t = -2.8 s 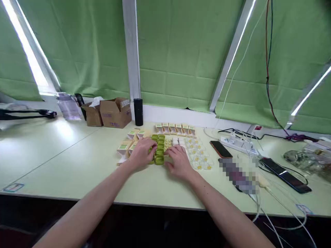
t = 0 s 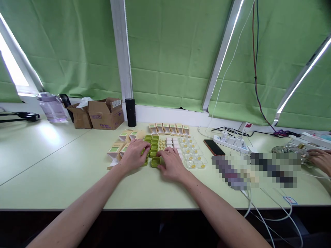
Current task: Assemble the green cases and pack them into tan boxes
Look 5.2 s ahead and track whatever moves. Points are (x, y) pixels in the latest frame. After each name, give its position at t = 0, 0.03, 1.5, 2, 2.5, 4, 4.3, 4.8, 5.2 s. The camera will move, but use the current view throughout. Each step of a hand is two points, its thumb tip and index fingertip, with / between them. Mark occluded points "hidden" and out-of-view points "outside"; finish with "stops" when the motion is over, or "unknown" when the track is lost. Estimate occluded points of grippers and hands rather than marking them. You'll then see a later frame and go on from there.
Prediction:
green plastic case: (155, 163) (155, 163) (166, 148) (157, 143) (157, 144) (152, 136) (154, 138) (158, 143) (160, 146)
small yellow loop: hidden hidden hidden hidden hidden (165, 136) (166, 140) (166, 142) (163, 146)
left hand: (148, 148)/(150, 150) (148, 148)/(150, 150) (164, 153)/(171, 143) (157, 148)/(158, 138) (156, 149)/(158, 139) (150, 137)/(153, 133) (151, 138)/(155, 134) (155, 145)/(160, 136) (157, 148)/(163, 140)
right hand: (159, 167)/(156, 158) (159, 167)/(156, 158) (171, 141)/(169, 147) (169, 149)/(167, 152) (166, 162)/(165, 163) (166, 137)/(164, 138) (168, 139)/(167, 140) (167, 144)/(167, 141) (166, 148)/(161, 148)

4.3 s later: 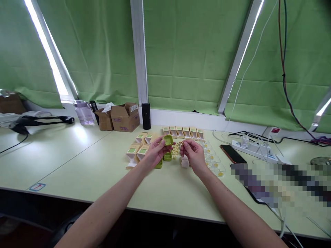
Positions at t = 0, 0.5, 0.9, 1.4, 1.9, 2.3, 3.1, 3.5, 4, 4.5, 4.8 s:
green plastic case: (169, 141) (172, 145) (175, 149) (176, 151) (176, 151) (176, 152) (174, 151) (173, 145) (175, 148) stops
small yellow loop: (180, 143) (181, 145) (178, 149) hidden hidden hidden hidden hidden hidden (172, 152) (172, 152)
left hand: (166, 141)/(169, 137) (170, 147)/(174, 139) (172, 151)/(177, 143) (174, 153)/(178, 145) (175, 154)/(178, 145) (175, 155)/(178, 146) (174, 153)/(177, 147) (173, 149)/(172, 140) (174, 148)/(173, 144) (174, 150)/(172, 149) (174, 150)/(172, 150)
right hand: (183, 142)/(182, 143) (181, 147)/(182, 144) (180, 151)/(175, 151) (181, 150)/(176, 150) (180, 151)/(177, 152) (180, 151)/(177, 153) (178, 153)/(175, 153) (176, 155)/(176, 141) (178, 153)/(176, 143) stops

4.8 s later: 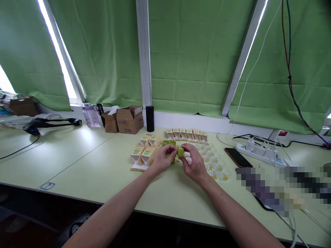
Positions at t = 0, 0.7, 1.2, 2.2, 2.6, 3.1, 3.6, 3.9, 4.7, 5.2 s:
left hand: (178, 152)/(176, 152) (179, 152)/(176, 153) (178, 151)/(175, 152) (178, 151)/(174, 152) (177, 150)/(174, 152) (174, 150)/(174, 143) (178, 155)/(180, 145) stops

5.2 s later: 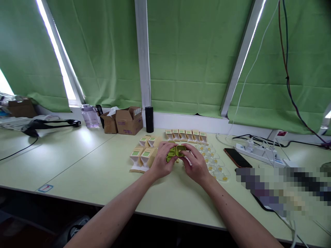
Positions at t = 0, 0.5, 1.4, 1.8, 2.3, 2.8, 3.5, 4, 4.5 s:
green plastic case: (180, 151) (180, 151) (178, 149) (178, 153) (181, 151) (181, 150) (180, 153) (170, 144) (169, 143)
small yellow loop: hidden hidden hidden (175, 155) (179, 144) (180, 144) (178, 153) hidden hidden
left hand: (177, 156)/(178, 147) (177, 155)/(178, 147) (175, 150)/(173, 152) (174, 149)/(173, 158) (175, 152)/(175, 152) (177, 156)/(177, 145) (180, 158)/(180, 147) (168, 144)/(170, 142) (166, 143)/(169, 142)
right hand: (183, 157)/(179, 153) (183, 157)/(177, 152) (182, 158)/(180, 146) (181, 158)/(178, 148) (181, 156)/(181, 145) (183, 154)/(184, 145) (186, 150)/(185, 145) (191, 157)/(190, 158) (188, 172)/(188, 163)

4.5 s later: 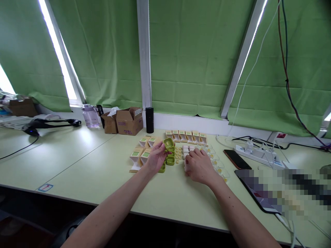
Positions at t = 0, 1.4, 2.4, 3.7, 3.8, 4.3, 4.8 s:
green plastic case: (169, 144) (172, 146) (174, 149) (177, 151) stops
white plastic insert: hidden (189, 149) (188, 150) (183, 152) stops
left hand: (166, 144)/(169, 143) (168, 146)/(172, 144) (173, 148)/(174, 145) (180, 155)/(178, 146) (181, 155)/(178, 147) (183, 159)/(176, 153) (181, 159)/(178, 145)
right hand: (188, 173)/(187, 164) (192, 149)/(189, 147) (184, 150)/(184, 146) (181, 153)/(181, 150) (181, 153)/(181, 150) (180, 153)/(179, 147) (181, 151)/(182, 149)

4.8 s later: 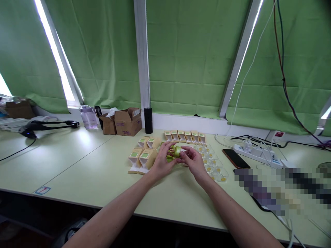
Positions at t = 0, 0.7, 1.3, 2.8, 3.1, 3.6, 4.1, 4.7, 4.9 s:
white plastic insert: (182, 151) (178, 152) (180, 156) (177, 157) (177, 156) (177, 156) (176, 156) stops
left hand: (180, 159)/(176, 145) (176, 153)/(178, 146) (179, 155)/(181, 145) (178, 154)/(177, 150) (177, 155)/(176, 149) (180, 157)/(178, 149) (179, 155)/(178, 150) stops
right hand: (180, 151)/(180, 149) (178, 158)/(176, 148) stops

